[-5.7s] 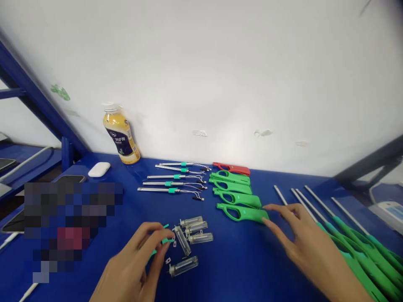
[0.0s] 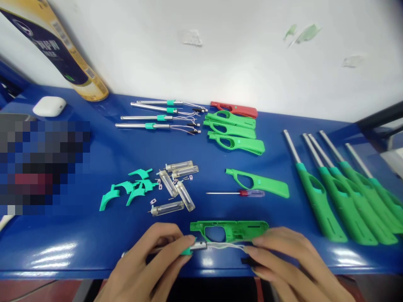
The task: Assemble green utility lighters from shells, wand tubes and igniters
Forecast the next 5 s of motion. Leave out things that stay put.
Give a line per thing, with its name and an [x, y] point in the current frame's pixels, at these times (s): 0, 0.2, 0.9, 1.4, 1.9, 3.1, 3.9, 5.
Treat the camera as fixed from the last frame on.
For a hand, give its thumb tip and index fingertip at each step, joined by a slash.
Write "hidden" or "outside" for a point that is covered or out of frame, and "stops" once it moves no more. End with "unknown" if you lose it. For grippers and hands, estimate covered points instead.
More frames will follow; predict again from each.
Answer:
metal wand tube with wired igniter: [187, 249] [189, 247] [178, 232] [178, 229] [178, 229] [179, 231] stops
left hand: [178, 256]/[188, 238] [173, 256]/[191, 235] [163, 245]/[189, 232] [160, 244]/[190, 229] [166, 241]/[193, 231] [152, 228]/[172, 211] [148, 218]/[151, 200] [153, 222]/[160, 209]
right hand: [264, 262]/[250, 253] [254, 258]/[244, 249] [251, 247]/[236, 244] [254, 248]/[237, 246] [250, 248]/[234, 242] [253, 244]/[241, 238] [250, 240]/[241, 236] [250, 241]/[241, 236]

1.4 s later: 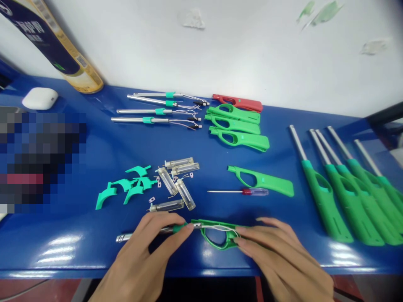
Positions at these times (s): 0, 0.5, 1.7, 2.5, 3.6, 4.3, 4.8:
teal plastic trigger: [133, 191] [133, 191] [133, 191] [133, 191] [133, 191] [133, 191] [158, 212]
left hand: [159, 243]/[190, 228] [165, 240]/[193, 230] [151, 227]/[171, 211] [146, 217]/[150, 198] [152, 221]/[159, 207] [140, 211]/[151, 196] unknown
right hand: [257, 250]/[239, 247] [252, 248]/[237, 243] [255, 244]/[243, 238] [253, 239]/[244, 236] stops

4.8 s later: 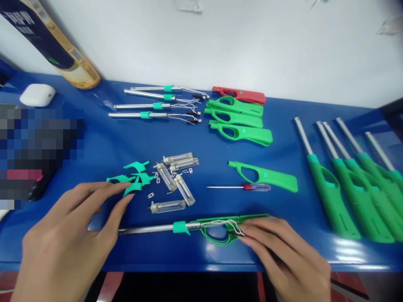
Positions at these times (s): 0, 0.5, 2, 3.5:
green lighter shell base half: [232, 227] [233, 226] [239, 222] [239, 222]
metal wand tube with wired igniter: [178, 226] [181, 225] [170, 228] [170, 230]
teal plastic trigger: [157, 207] [187, 234] [234, 236] [239, 238]
right hand: [251, 235]/[243, 231] [251, 236]/[243, 233] [251, 233]/[249, 242] [253, 234]/[256, 252]

